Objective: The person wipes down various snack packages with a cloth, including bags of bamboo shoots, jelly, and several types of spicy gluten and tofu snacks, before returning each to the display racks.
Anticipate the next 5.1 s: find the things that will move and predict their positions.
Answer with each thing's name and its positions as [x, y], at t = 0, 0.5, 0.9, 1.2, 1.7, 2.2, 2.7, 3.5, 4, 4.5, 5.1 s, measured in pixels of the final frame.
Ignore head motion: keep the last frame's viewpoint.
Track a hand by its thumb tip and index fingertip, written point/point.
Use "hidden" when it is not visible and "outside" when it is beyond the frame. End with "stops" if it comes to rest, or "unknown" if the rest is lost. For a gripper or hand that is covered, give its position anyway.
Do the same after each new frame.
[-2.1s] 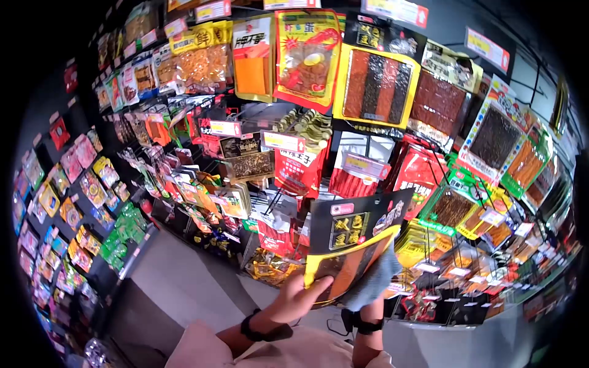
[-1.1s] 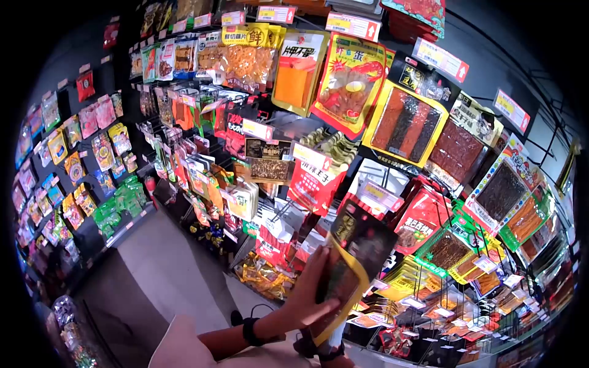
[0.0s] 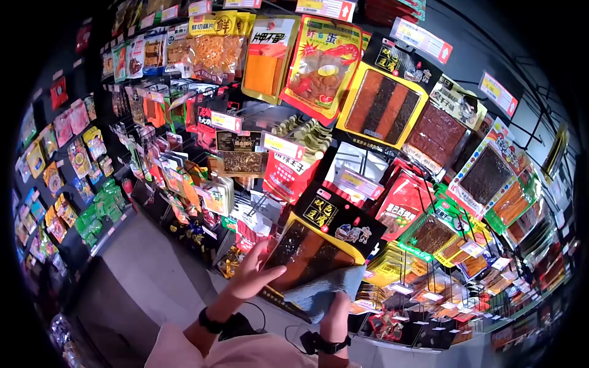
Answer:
black and yellow striped tofu snack pack: [318, 250] [282, 243] [287, 233] [290, 206] [339, 169] [378, 109] [379, 97] stops
blue cleaning cloth: [324, 291] [342, 273] [312, 272] [309, 274] [345, 285] [363, 293] [352, 292] [351, 290] [354, 294] [333, 280] [330, 286]
left hand: [281, 274]/[277, 249] [272, 279]/[272, 273] [280, 276]/[283, 278] [282, 263]/[294, 258] [322, 192]/[319, 168] [378, 128]/[371, 104] [383, 120]/[368, 89] [383, 124]/[369, 101] [368, 160]/[359, 127] [321, 298]/[327, 283] [338, 302]/[338, 298]
right hand: [335, 282]/[335, 268] [307, 289]/[308, 278] [288, 285]/[291, 274] [280, 285]/[291, 266] [345, 268]/[341, 272] [361, 281]/[362, 276] [343, 288]/[346, 281] [338, 291]/[342, 285] [337, 297]/[343, 288] [317, 286]/[316, 276] [326, 285]/[329, 276]

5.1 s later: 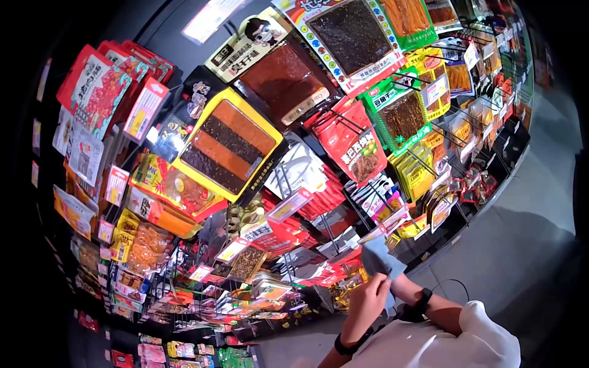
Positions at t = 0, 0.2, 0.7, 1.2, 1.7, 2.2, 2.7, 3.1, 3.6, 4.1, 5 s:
blue cleaning cloth: [381, 263] [393, 262] [436, 219] [450, 196] [440, 216] [436, 223] [429, 222] [421, 232] [428, 195] [406, 238] [361, 305]
brown spicy gluten pack with cream cartoon header: [274, 74] [274, 74] [274, 74] [278, 72] [279, 70] [279, 69] [278, 52] [283, 56] [301, 206] [370, 239] [325, 258]
left hand: [389, 279]/[385, 277] [408, 273]/[406, 262] [365, 111]/[317, 94] [268, 81]/[245, 92] [272, 85]/[246, 100] [270, 72]/[268, 74] [242, 45]/[239, 46] [255, 76]/[246, 75] [311, 238]/[302, 230] [363, 293]/[341, 272] [336, 299]/[312, 288]
right hand: [377, 267]/[371, 258] [388, 256]/[378, 246] [413, 219]/[409, 218] [430, 201]/[426, 199] [427, 226]/[420, 221] [413, 236]/[404, 227] [406, 232]/[397, 226] [399, 244]/[394, 239] [414, 214]/[407, 210] [354, 274]/[347, 271] [325, 306]/[319, 304]

